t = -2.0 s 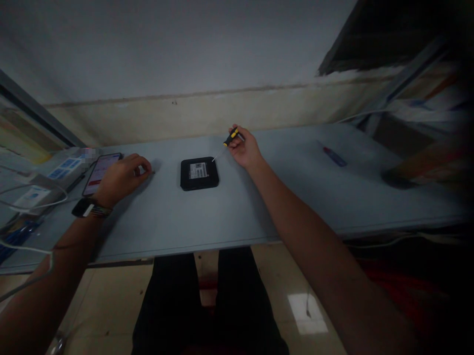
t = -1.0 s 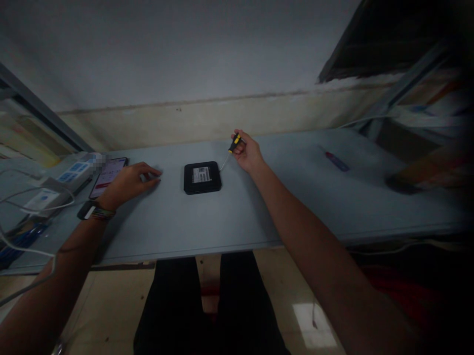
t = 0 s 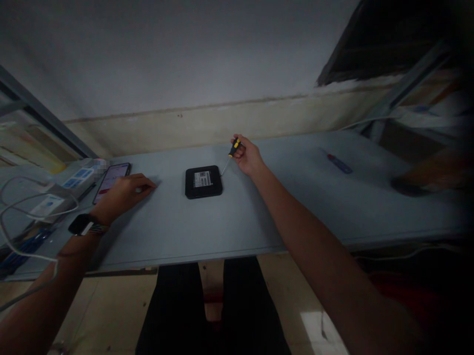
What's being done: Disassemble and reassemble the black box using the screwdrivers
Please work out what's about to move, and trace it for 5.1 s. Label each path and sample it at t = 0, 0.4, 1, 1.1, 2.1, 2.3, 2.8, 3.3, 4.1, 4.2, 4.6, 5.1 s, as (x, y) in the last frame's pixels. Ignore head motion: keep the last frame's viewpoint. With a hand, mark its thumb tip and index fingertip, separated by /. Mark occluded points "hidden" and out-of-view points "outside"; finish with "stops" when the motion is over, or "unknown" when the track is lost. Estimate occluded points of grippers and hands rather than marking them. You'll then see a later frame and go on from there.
black and yellow screwdriver: (232, 154) (234, 155) (240, 151) (239, 152) (247, 161) stops
purple and red screwdriver: (336, 162) (336, 162) (336, 162) (336, 162) (336, 162) (312, 158) (243, 148) (219, 185) (221, 184) (222, 187) (224, 195) (224, 197)
black box cover with label: (204, 180) (204, 180) (204, 180) (204, 180) (211, 180) (213, 180) (213, 182) (210, 183) (212, 183) stops
black box base with green circuit board: (204, 185) (204, 185) (204, 185) (204, 185) (212, 185) (214, 185) (214, 187) (211, 188) (213, 188) stops
left hand: (155, 188)/(155, 190) (149, 191)/(151, 190) (201, 196)/(205, 176) (207, 199)/(211, 178) (207, 200)/(216, 174) (208, 201)/(216, 176) (209, 203)/(216, 177) (210, 206)/(213, 182) (210, 206)/(215, 178) stops
right hand: (237, 134)/(236, 136) (236, 133)/(234, 138) (233, 151)/(234, 154) (232, 151)/(233, 154) (319, 149)/(331, 145) (319, 154)/(323, 149) (242, 150)/(249, 146) (223, 182)/(209, 181) (216, 176)/(217, 194) (213, 180)/(218, 199) (209, 190)/(214, 207) (209, 193)/(211, 208)

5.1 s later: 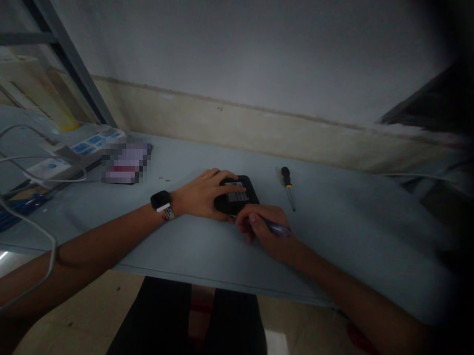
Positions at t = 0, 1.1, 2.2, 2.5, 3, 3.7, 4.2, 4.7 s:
purple and red screwdriver: (267, 225) (256, 243) (268, 228) (275, 217) (286, 191) (265, 201) (252, 226) (246, 238)
left hand: (231, 221)/(246, 190) (232, 218)/(241, 184) (236, 213)/(237, 182) (237, 217)/(238, 184) (227, 218)/(248, 194) stops
right hand: (245, 212)/(240, 228) (237, 222)/(234, 235) (245, 210)/(243, 230) (247, 206)/(247, 222) (267, 184)/(271, 190) (254, 199)/(256, 198) (236, 224)/(238, 223) (233, 236)/(230, 232)

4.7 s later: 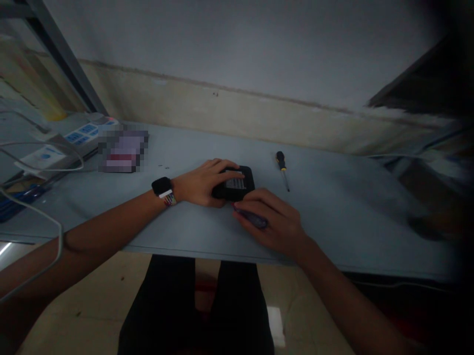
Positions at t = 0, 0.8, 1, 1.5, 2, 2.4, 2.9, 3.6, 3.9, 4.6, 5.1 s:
purple and red screwdriver: (247, 215) (225, 228) (233, 231) (242, 229) (247, 230) (242, 228) (242, 228) (251, 231) (255, 228) stops
right hand: (236, 213)/(233, 209) (223, 220)/(219, 212) (229, 225)/(224, 214) (237, 224)/(230, 214) (243, 225)/(236, 216) (239, 223)/(233, 214) (239, 223)/(232, 213) (248, 227)/(241, 219) (251, 223)/(243, 218) (249, 224)/(241, 217) (247, 223)/(239, 216)

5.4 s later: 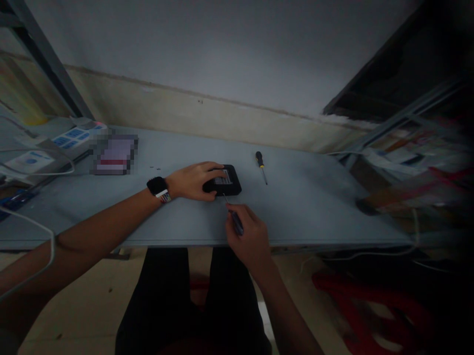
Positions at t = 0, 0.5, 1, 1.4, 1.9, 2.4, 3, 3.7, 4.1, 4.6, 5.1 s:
purple and red screwdriver: (234, 217) (235, 215) (255, 216) (258, 210) (263, 200) (255, 184) (254, 175) (253, 180) (248, 180) (252, 180) (249, 176)
left hand: (211, 192)/(225, 177) (212, 191)/(226, 177) (210, 191)/(225, 177) (219, 197)/(224, 173) (214, 196)/(224, 176) (212, 197)/(225, 177) stops
right hand: (231, 214)/(224, 208) (232, 214)/(226, 207) (251, 215)/(244, 209) (251, 209)/(246, 206) (259, 203)/(250, 201) (248, 185)/(246, 192) (251, 181)/(250, 189) (248, 186)/(249, 193) (241, 187)/(246, 191) (248, 186)/(249, 192) (243, 180)/(246, 186)

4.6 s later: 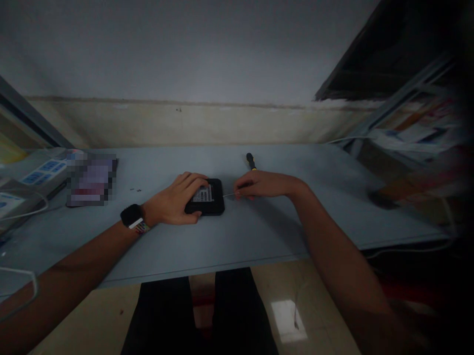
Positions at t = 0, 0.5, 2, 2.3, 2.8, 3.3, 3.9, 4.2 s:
black box cover with label: (205, 194) (205, 195) (206, 196) (206, 196) (204, 189) (206, 181) (209, 166) (210, 166)
left hand: (197, 212)/(208, 190) (197, 214)/(209, 191) (203, 215)/(209, 187) (203, 214)/(209, 186) (206, 201)/(205, 182) (200, 184)/(206, 179) (196, 184)/(200, 167) (196, 179)/(200, 170)
right hand: (238, 196)/(240, 202) (232, 189)/(237, 195) (239, 184)/(245, 188) (238, 185)/(243, 186) (229, 195)/(216, 185) (223, 182)/(211, 179) (220, 171)/(223, 176) (218, 169)/(222, 173)

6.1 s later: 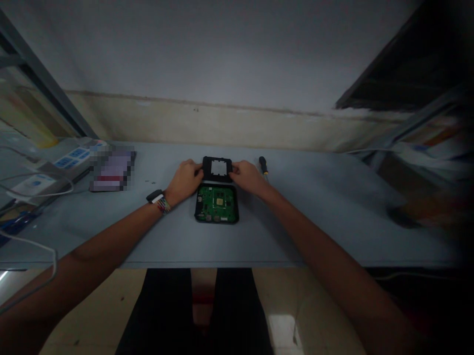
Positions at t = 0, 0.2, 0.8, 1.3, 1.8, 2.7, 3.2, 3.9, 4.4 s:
black and yellow screwdriver: (264, 171) (264, 171) (263, 165) (261, 160) (266, 160) (267, 155) (266, 160) stops
left hand: (202, 171)/(205, 176) (202, 170)/(205, 174) (197, 168)/(205, 166) (204, 176)/(213, 176) (202, 176)/(213, 174) (193, 174)/(203, 171) (196, 173)/(202, 166) stops
right hand: (232, 174)/(228, 177) (232, 173)/(229, 178) (246, 163)/(237, 161) (259, 162)/(257, 158) (264, 164)/(263, 156) (263, 157)/(260, 152) (263, 162)/(263, 156) stops

